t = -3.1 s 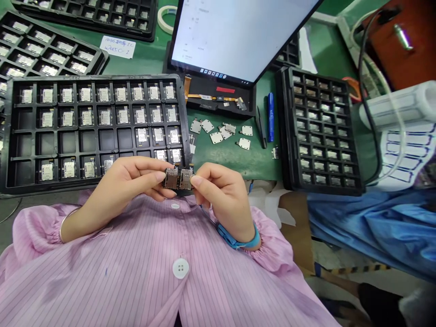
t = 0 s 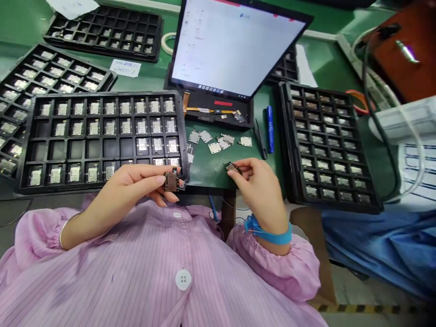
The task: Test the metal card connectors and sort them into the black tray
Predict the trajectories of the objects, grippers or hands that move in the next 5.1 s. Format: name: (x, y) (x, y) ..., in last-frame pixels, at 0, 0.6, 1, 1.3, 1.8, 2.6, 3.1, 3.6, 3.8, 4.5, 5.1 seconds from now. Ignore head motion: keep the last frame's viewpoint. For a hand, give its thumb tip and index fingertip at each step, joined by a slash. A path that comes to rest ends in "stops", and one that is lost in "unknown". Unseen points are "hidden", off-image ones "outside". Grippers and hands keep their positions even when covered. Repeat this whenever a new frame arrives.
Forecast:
metal card connector: (172, 182) (164, 187) (166, 188) (166, 188) (167, 189) (167, 187) (120, 170) (42, 155) (28, 147) (9, 145) outside
metal card connector: (232, 168) (177, 188) (175, 189) (175, 189) (186, 190) (184, 188) (158, 180) (143, 166) (142, 169) (172, 142) (143, 169)
left hand: (171, 175)/(182, 171) (165, 184)/(180, 177) (175, 196)/(185, 175) (175, 197)/(184, 174) (170, 194)/(181, 180) (164, 192)/(179, 178) (126, 170)/(136, 159) (66, 157)/(69, 145) (60, 150)/(61, 138) (27, 151)/(19, 138) (28, 144)/(21, 134)
right hand: (230, 170)/(233, 167) (176, 189)/(190, 192) (180, 185)/(188, 193) (180, 186)/(188, 193) (191, 185)/(200, 195) (188, 184)/(198, 193) (163, 176)/(171, 186) (147, 164)/(149, 172) (148, 169)/(152, 176) (177, 141)/(181, 151) (150, 163)/(156, 169)

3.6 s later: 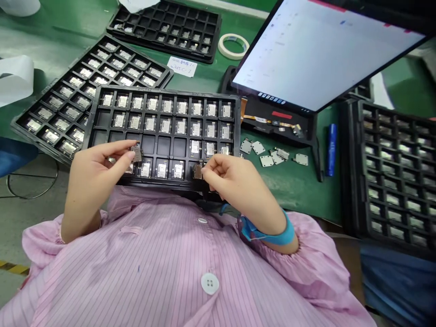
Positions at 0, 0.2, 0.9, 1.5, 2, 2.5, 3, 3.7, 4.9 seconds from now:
metal card connector: (136, 153) (124, 143) (99, 137) (90, 132) (92, 138) (110, 144) stops
metal card connector: (198, 171) (194, 173) (245, 153) (192, 173) (192, 173) (192, 173) (192, 173) hidden hidden
metal card connector: (266, 161) (266, 161) (266, 161) (266, 161) (266, 161) (266, 159) (254, 166) (228, 179) (225, 192)
metal card connector: (246, 146) (246, 146) (246, 146) (246, 146) (246, 146) (246, 146) (246, 146) (240, 156) (235, 193)
left hand: (131, 153)/(132, 140) (125, 144)/(125, 131) (92, 140)/(85, 126) (92, 133)/(86, 123) (96, 138)/(92, 133) unknown
right hand: (203, 170)/(206, 179) (201, 175)/(205, 183) (254, 153)/(258, 165) (206, 170)/(210, 176) (271, 170)/(272, 176) (272, 167)/(269, 158) (283, 184)/(264, 174) (245, 150)/(244, 153) (250, 187)/(252, 197)

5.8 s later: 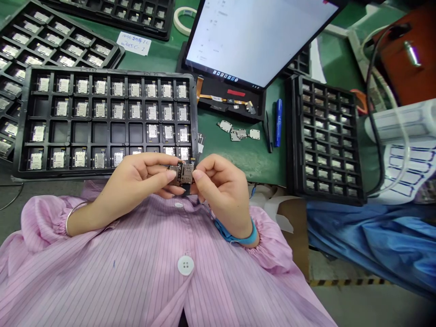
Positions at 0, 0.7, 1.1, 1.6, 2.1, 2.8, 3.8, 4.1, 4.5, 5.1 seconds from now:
metal card connector: (175, 174) (174, 174) (173, 175) (172, 174) (171, 174) (40, 128) (56, 131) (61, 132) stops
metal card connector: (187, 173) (189, 173) (188, 175) (186, 175) (185, 174) (89, 134) (83, 133) stops
metal card connector: (235, 135) (235, 135) (235, 135) (235, 135) (235, 135) (235, 135) (235, 135) (236, 137) (219, 155) (194, 158)
metal card connector: (241, 133) (241, 133) (241, 133) (241, 133) (241, 133) (241, 133) (241, 133) (241, 133) (241, 133) (243, 145)
left hand: (180, 171)/(182, 162) (173, 169)/(185, 163) (172, 170)/(182, 163) (171, 168)/(180, 162) (170, 168)/(179, 162) (37, 125)/(38, 117) unknown
right hand: (193, 171)/(200, 181) (195, 170)/(201, 181) (193, 171)/(200, 183) (192, 172)/(199, 182) (190, 170)/(198, 181) (93, 132)/(101, 142) (264, 134)/(263, 129) (235, 142)/(233, 134) (226, 153)/(225, 147) (240, 138)/(234, 145)

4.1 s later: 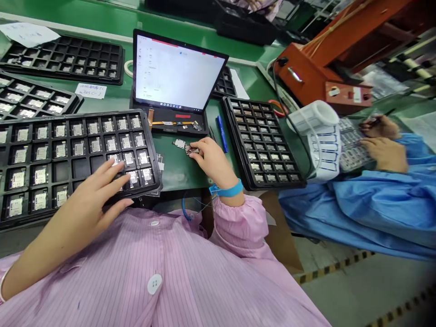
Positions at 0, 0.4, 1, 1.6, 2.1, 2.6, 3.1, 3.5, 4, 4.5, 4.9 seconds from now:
metal card connector: (190, 151) (169, 170) (144, 177) (141, 182) (140, 185) (135, 184) (105, 176) (38, 163) (63, 169) stops
metal card connector: (191, 148) (191, 148) (195, 157) (150, 184) (152, 184) (146, 182) (133, 176) (100, 170) (81, 166) stops
metal card connector: (206, 146) (206, 146) (206, 146) (206, 146) (206, 146) (206, 146) (206, 146) (206, 146) (206, 146) (206, 146) (150, 179)
left hand: (131, 201)/(132, 177) (168, 181)/(172, 162) (148, 173)/(137, 180) (142, 185)/(145, 165) (137, 186)/(144, 173) (131, 183)/(139, 172) (99, 174)/(105, 163) (33, 163)/(38, 151) (62, 170)/(65, 159) (105, 176)/(110, 169) (150, 178)/(153, 175)
right hand: (190, 155)/(187, 149) (173, 168)/(174, 163) (192, 152)/(188, 158) (151, 180)/(159, 188) (154, 179)/(162, 188) (149, 178)/(157, 189) (136, 173)/(142, 183) (103, 167)/(108, 176) (87, 160)/(97, 168) (207, 150)/(202, 146) (155, 168)/(159, 173)

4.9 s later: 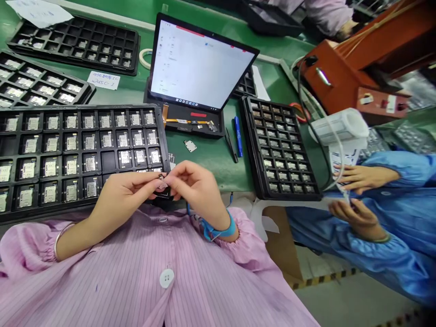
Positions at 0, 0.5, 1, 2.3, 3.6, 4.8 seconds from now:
metal card connector: (162, 181) (130, 187) (122, 187) (117, 189) (6, 144) (23, 143)
metal card connector: (191, 145) (173, 159) (133, 185) (132, 187) (107, 157) (110, 160)
left hand: (164, 182)/(167, 177) (131, 184)/(137, 180) (116, 185)/(128, 174) (113, 189)/(125, 176) (4, 143)/outside (41, 148)/(37, 142)
right hand: (170, 171)/(172, 175) (175, 155)/(174, 164) (132, 181)/(144, 190) (134, 187)/(143, 198) (112, 156)/(120, 166) (148, 158)/(155, 166)

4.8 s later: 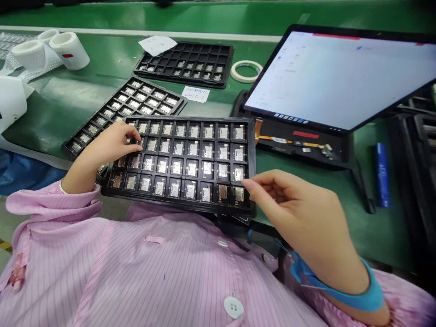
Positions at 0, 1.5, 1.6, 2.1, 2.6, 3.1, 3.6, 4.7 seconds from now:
metal card connector: (223, 172) (223, 180) (225, 180) (211, 179) (215, 209) (219, 206) stops
metal card connector: (239, 174) (245, 180) (245, 182) (275, 195) (233, 210) (236, 208) stops
left hand: (142, 148)/(139, 143) (222, 187)/(225, 175) (224, 187)/(226, 174) (213, 178)/(209, 166) (221, 214)/(221, 194) (224, 202)/(219, 187) (214, 209)/(221, 189) (215, 208)/(221, 187)
right hand: (246, 180)/(250, 191) (243, 183)/(243, 177) (245, 182)/(243, 176) (270, 192)/(280, 195) (233, 209)/(225, 195) (236, 210)/(232, 196) (240, 210)/(241, 182) (241, 207)/(239, 184)

